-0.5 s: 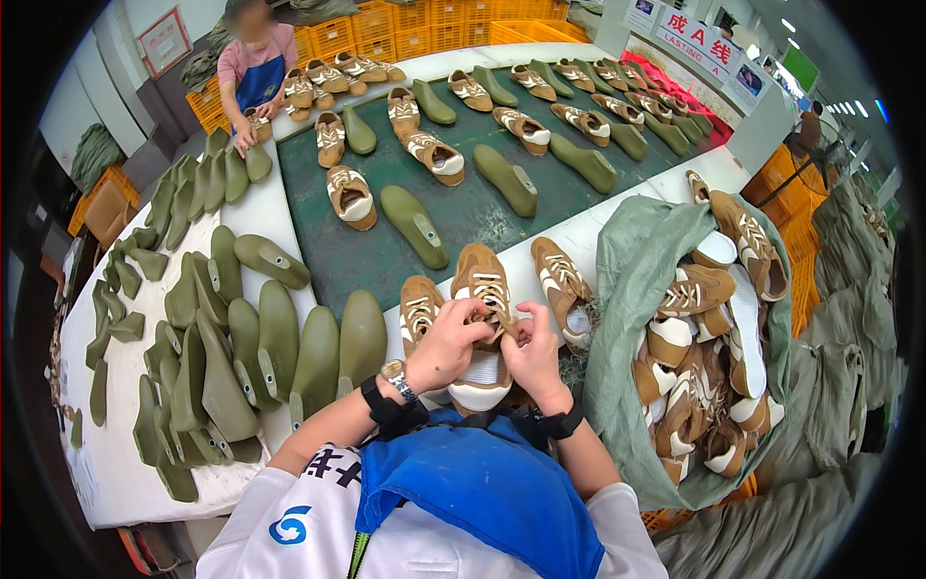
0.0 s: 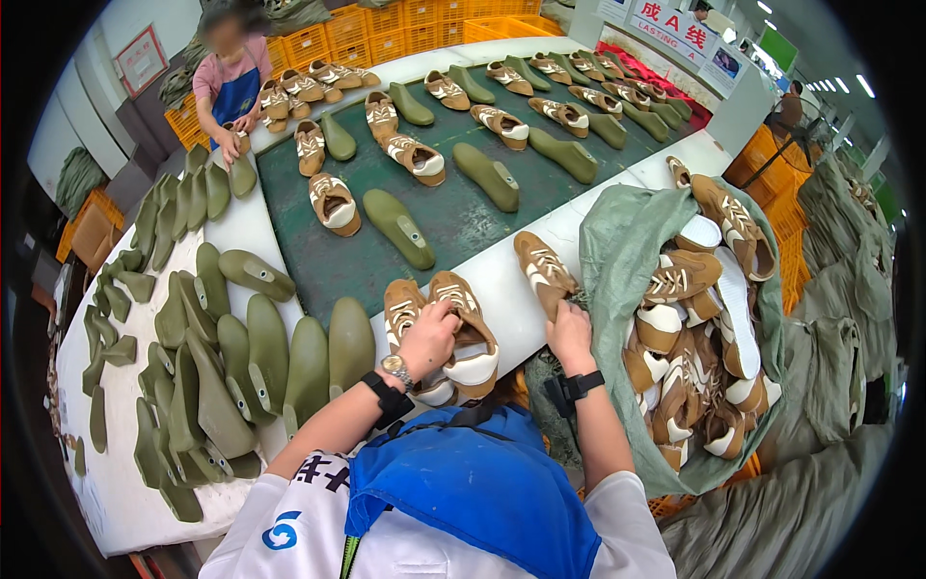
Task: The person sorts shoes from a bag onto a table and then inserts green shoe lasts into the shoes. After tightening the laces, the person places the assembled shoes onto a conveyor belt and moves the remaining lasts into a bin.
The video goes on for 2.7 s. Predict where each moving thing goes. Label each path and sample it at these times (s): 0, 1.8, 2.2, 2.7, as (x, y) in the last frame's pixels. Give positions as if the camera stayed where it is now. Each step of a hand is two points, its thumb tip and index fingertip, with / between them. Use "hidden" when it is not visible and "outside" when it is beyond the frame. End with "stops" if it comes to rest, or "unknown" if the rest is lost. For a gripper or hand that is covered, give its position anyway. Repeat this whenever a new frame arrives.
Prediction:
brown sneaker with white laces: (464, 331) (430, 292) stops
brown sneaker with white laces: (548, 278) (464, 331) (474, 316) (493, 311)
left hand: (450, 333)/(456, 325) (433, 327)/(439, 306) (453, 348)/(482, 311) (446, 345)/(455, 308)
right hand: (550, 318)/(560, 309) (489, 351)/(477, 346) (501, 334)/(510, 319) (537, 304)/(537, 280)

